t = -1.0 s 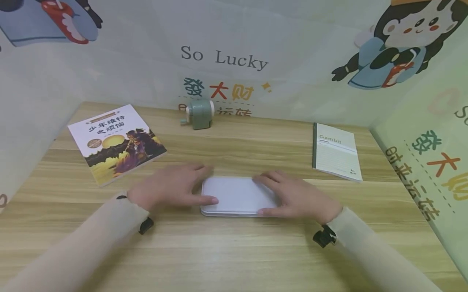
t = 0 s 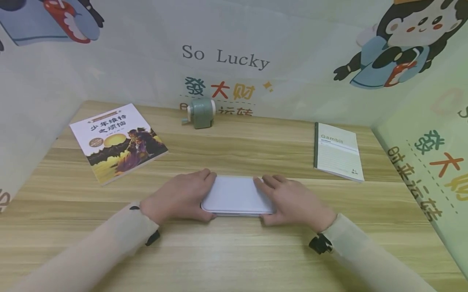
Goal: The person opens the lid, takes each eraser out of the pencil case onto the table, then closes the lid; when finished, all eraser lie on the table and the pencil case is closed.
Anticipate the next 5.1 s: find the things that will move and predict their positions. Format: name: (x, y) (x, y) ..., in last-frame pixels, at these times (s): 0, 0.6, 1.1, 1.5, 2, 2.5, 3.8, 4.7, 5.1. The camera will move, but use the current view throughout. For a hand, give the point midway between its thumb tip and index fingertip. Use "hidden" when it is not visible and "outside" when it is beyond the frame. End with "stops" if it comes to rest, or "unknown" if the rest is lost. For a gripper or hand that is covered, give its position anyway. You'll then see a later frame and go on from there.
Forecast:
white hinged pencil case: (240, 195) (240, 196) (240, 196) (241, 196) (242, 196) (244, 195) (245, 183) stops
left hand: (211, 194) (209, 195) (211, 194) (211, 195) (212, 196) (211, 194) (206, 183) stops
right hand: (251, 193) (251, 194) (251, 195) (252, 194) (253, 193) (258, 190) (273, 155) (271, 159) (270, 160)

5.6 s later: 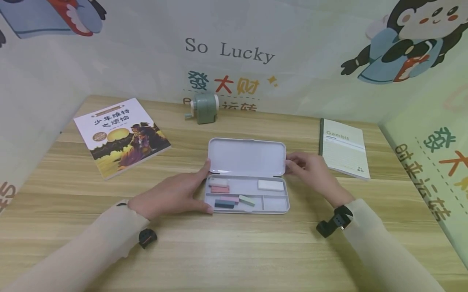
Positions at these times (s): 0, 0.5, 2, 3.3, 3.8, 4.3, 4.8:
long white eraser: (270, 185) (270, 185) (266, 188) (267, 190) (268, 186) (293, 176) (302, 181)
right hand: (276, 160) (266, 179) (258, 186) (260, 187) (261, 180) (284, 172) (292, 176)

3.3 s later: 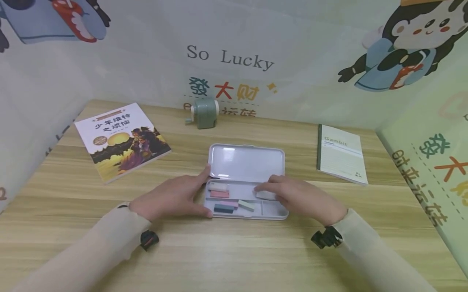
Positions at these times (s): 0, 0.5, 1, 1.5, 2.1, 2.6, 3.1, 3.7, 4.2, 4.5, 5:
long white eraser: (266, 194) (267, 190) (292, 180) (301, 185) (301, 185) (301, 184) (301, 185) (302, 178) stops
right hand: (259, 191) (260, 184) (283, 176) (291, 180) (290, 181) (290, 182) (291, 182) (264, 190) (242, 200) stops

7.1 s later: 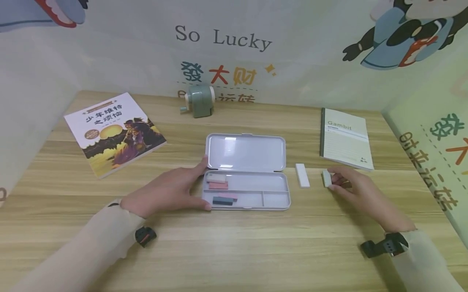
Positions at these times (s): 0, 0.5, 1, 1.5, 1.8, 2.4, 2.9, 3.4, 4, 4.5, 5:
dark blue eraser: (222, 201) (222, 201) (222, 201) (222, 201) (222, 201) (220, 203) (220, 201) (223, 198) (251, 191) (288, 185) (330, 179)
right hand: (317, 176) (316, 177) (315, 176) (270, 180) (237, 194) (215, 200) (216, 195) (219, 192) (248, 186) (282, 182) (322, 178)

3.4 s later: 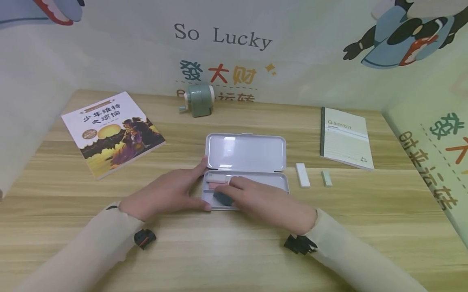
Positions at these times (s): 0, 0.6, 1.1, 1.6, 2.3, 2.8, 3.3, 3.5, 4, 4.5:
dark blue eraser: (223, 198) (252, 191) (289, 185) (331, 179) (349, 181) stops
right hand: (220, 192) (248, 186) (282, 182) (323, 177) (338, 177) (338, 179) (338, 178) (338, 178) (321, 168) (249, 189)

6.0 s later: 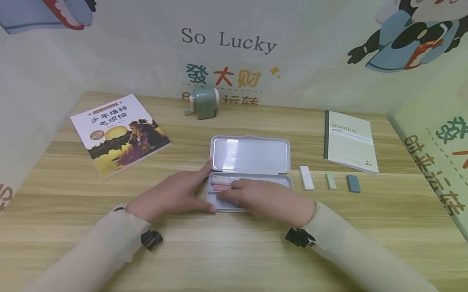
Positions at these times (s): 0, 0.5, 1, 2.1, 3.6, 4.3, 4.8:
lilac eraser: hidden (232, 199) (248, 193) (314, 201) (314, 208) (313, 213) (313, 213)
right hand: (223, 195) (223, 194) (241, 189) (302, 198) (302, 206) (290, 191) (247, 181)

